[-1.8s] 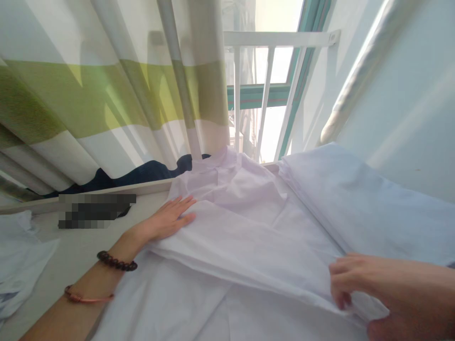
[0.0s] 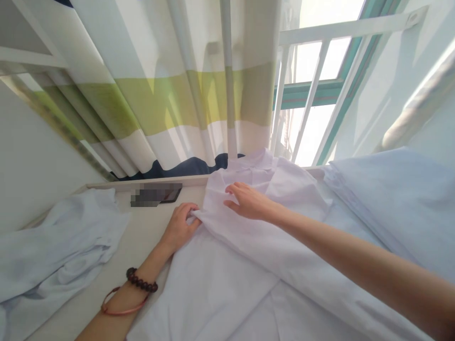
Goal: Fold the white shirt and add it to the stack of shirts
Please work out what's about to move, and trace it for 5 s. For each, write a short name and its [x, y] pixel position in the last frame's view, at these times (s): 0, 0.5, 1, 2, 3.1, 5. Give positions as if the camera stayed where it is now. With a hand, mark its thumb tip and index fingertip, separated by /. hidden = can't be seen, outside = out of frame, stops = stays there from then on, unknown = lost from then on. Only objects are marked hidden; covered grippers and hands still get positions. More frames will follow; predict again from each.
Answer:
white collared shirt: [269, 258] [252, 257] [252, 255] [247, 251] [251, 255] [244, 244]
left hand: [201, 216]/[199, 212] [196, 216]/[195, 204] [180, 214]/[186, 208] [180, 211]/[184, 204] [166, 216]/[171, 211] [192, 175]/[196, 178]
right hand: [226, 203]/[226, 197] [205, 184]/[207, 181] [223, 208]/[225, 207] [202, 189]/[205, 189] [247, 209]/[241, 190] [287, 254]/[297, 263]

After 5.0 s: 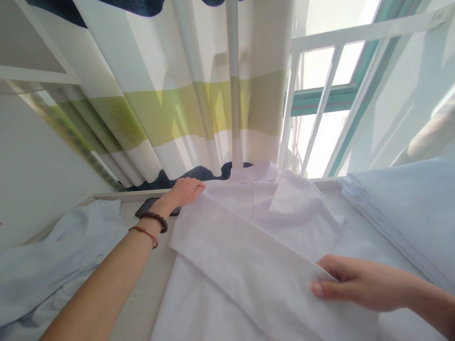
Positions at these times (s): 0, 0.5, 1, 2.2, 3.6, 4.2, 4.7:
white collared shirt: [256, 270] [254, 268] [253, 266] [271, 277] [277, 270] [275, 269] [270, 261]
left hand: [198, 187]/[203, 189] [184, 185]/[187, 188] [188, 182]/[189, 184] [261, 221]/[258, 213] [258, 208]/[259, 203] [274, 273]/[281, 240] [243, 186]/[244, 181]
right hand: [312, 292]/[323, 302] [322, 318]/[330, 322] [358, 310]/[368, 311] [348, 226]/[339, 214] [369, 214]/[359, 219] [301, 190]/[303, 175] [287, 168]/[287, 170]

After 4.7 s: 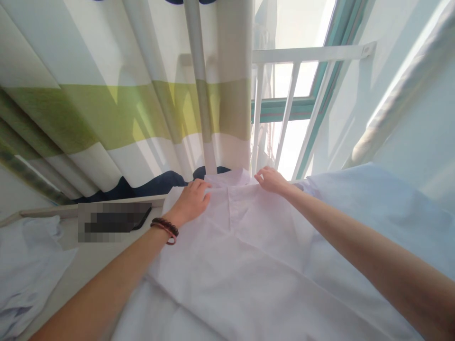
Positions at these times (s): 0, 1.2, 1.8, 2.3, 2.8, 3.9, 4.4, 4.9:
white collared shirt: [236, 273] [231, 248] [226, 228] [231, 252] [236, 338] [244, 334] [246, 331] [242, 328]
left hand: [210, 195]/[212, 189] [199, 147]/[198, 144] [196, 137]/[196, 133] [194, 165]/[189, 157] unknown
right hand: [255, 175]/[256, 177] [242, 147]/[241, 146] [236, 137]/[236, 136] [249, 162]/[259, 163] [300, 246]/[296, 243] outside outside outside

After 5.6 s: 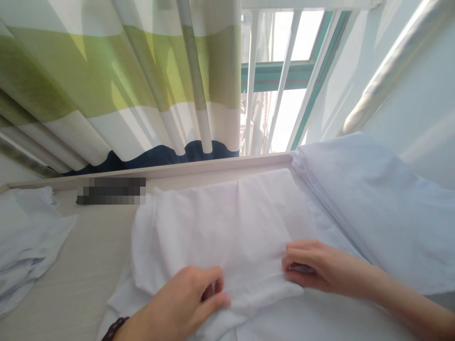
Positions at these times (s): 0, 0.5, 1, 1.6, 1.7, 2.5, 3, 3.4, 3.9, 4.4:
white collared shirt: [227, 260] [230, 265] [228, 243] [226, 240] stops
left hand: [228, 301]/[219, 305] [201, 226]/[200, 207] [194, 199]/[183, 184] [192, 192]/[177, 178] [191, 197]/[185, 187] [205, 241]/[199, 248] [200, 238]/[194, 248] [218, 257]/[216, 252] [231, 250]/[230, 241] [224, 244]/[215, 247]
right hand: [288, 277]/[292, 281] [270, 235]/[263, 215] [256, 193]/[257, 179] [255, 180]/[259, 171] [255, 191]/[254, 187] [275, 231]/[281, 237] [273, 239]/[275, 243] [276, 250]/[274, 252] [272, 245]/[272, 248] [268, 237]/[280, 245]

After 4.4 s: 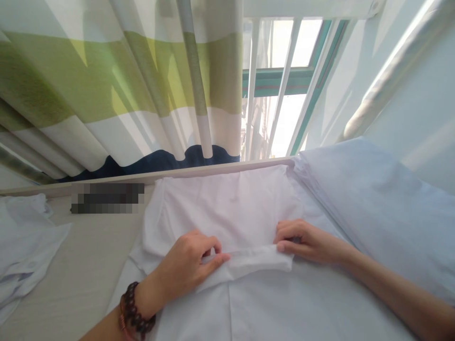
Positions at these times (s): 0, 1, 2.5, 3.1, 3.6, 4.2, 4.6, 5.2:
left hand: [227, 256]/[218, 259] [220, 277]/[230, 282] [229, 301]/[254, 271] [235, 309]/[250, 264] [197, 219]/[201, 207] [188, 195]/[171, 183] [177, 189]/[172, 184] [176, 190]/[172, 182]
right hand: [275, 249]/[286, 258] [277, 250]/[291, 248] [291, 275]/[271, 266] [280, 266]/[269, 261] [268, 253]/[259, 244] [258, 180]/[262, 173] stops

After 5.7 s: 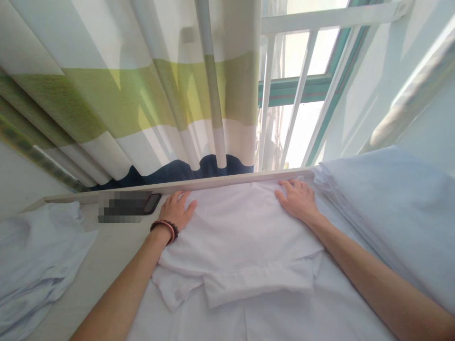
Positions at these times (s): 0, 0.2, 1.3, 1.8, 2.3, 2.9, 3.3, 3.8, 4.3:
left hand: [193, 201]/[189, 193] [193, 201]/[189, 193] [193, 201]/[188, 192] [185, 194]/[186, 194] [181, 188]/[178, 184] [181, 193]/[185, 188] [190, 195]/[188, 198] [199, 193]/[199, 197] [191, 189]/[192, 192]
right hand: [279, 190]/[281, 183] [279, 190]/[280, 183] [279, 190]/[280, 183] [279, 189]/[280, 184] [287, 185]/[296, 173] [289, 178]/[287, 179] [293, 182]/[292, 183] [289, 181]/[286, 182] [293, 177]/[290, 180]

